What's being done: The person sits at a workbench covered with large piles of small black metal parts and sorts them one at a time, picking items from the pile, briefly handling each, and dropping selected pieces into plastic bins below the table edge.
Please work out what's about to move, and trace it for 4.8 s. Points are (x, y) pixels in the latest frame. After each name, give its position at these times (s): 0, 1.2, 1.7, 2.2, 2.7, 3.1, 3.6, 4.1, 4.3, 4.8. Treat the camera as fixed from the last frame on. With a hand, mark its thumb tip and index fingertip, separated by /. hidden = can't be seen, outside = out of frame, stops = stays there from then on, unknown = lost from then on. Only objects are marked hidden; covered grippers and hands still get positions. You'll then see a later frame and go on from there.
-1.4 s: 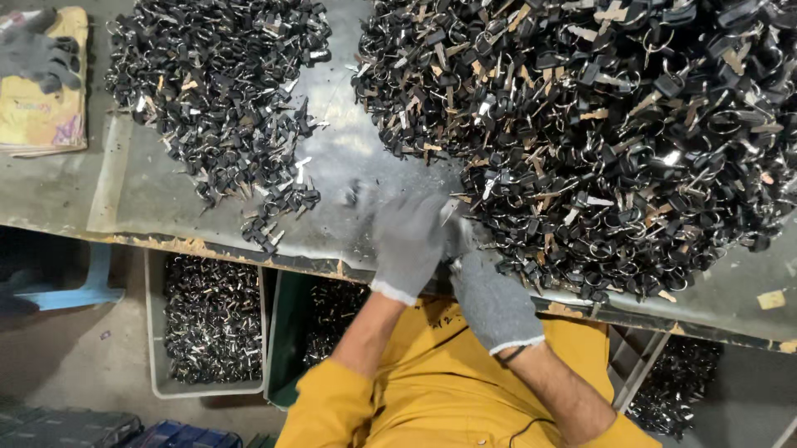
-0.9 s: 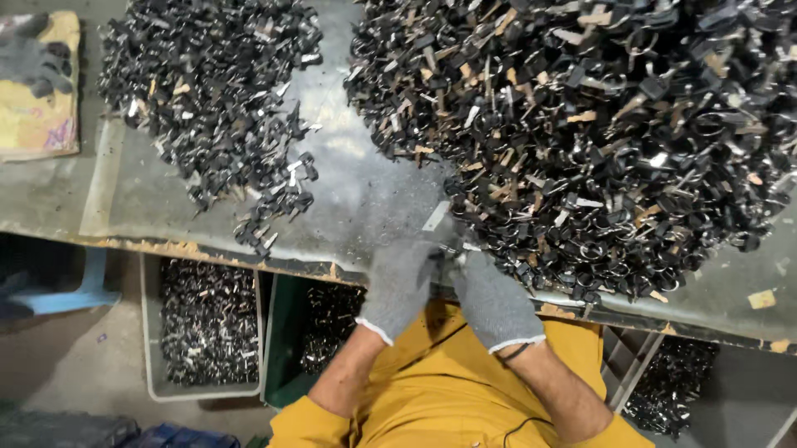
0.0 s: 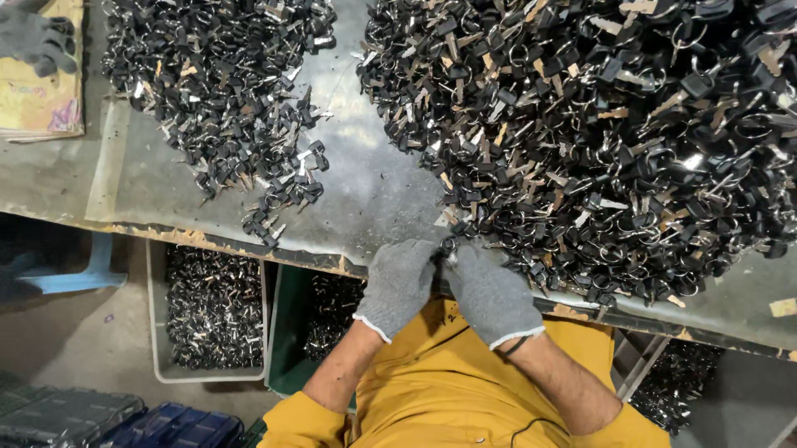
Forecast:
small pile of black-headed keys: (218, 87) (218, 87) (218, 87) (218, 87) (218, 87) (218, 87) (218, 87) (218, 87) (217, 90) (217, 48)
small metal hand tool: hidden hidden hidden hidden hidden (447, 286) (456, 264) stops
left hand: (427, 266)/(435, 248) (429, 264)/(437, 240) (428, 265)/(438, 246) (429, 270)/(430, 262) (434, 280)/(428, 283) (419, 257)/(436, 226) (429, 262)/(431, 247) (385, 247)/(376, 216) (332, 222)/(252, 201) (277, 114)/(159, 80)
right hand: (451, 278)/(466, 264) (458, 277)/(460, 238) (459, 285)/(467, 275) (456, 273)/(465, 268) (451, 278)/(452, 236) (444, 303)/(452, 271) (451, 278)/(461, 240) (457, 278)/(470, 263) (453, 282)/(463, 269) (457, 279)/(470, 267)

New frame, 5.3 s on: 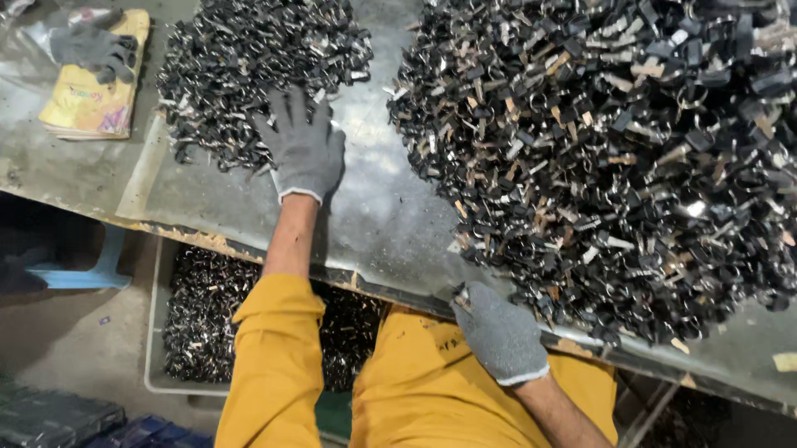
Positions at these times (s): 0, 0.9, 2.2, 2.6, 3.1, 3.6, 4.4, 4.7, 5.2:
black-headed keys on a ring: hidden (480, 288) (459, 278) (457, 272) (458, 280) (457, 270) (462, 270) (460, 274) (458, 295)
small metal hand tool: (462, 296) (454, 325) hidden (469, 286) hidden hidden hidden hidden (450, 320)
left hand: (345, 123)/(320, 84) (459, 296)/(466, 280) (441, 292)/(448, 281) (441, 289)/(439, 254) (440, 287)/(447, 276) (437, 291)/(453, 277) (435, 297)/(451, 281) (440, 297)/(446, 287) (459, 278)/(476, 264)
right hand: (456, 307)/(469, 301) (457, 348)/(467, 332) (471, 303)/(476, 299) (462, 301)/(477, 288) (461, 299)/(478, 284) (468, 316)/(476, 303) (470, 306)/(478, 308) (470, 294)/(486, 290) (452, 340)/(467, 329)

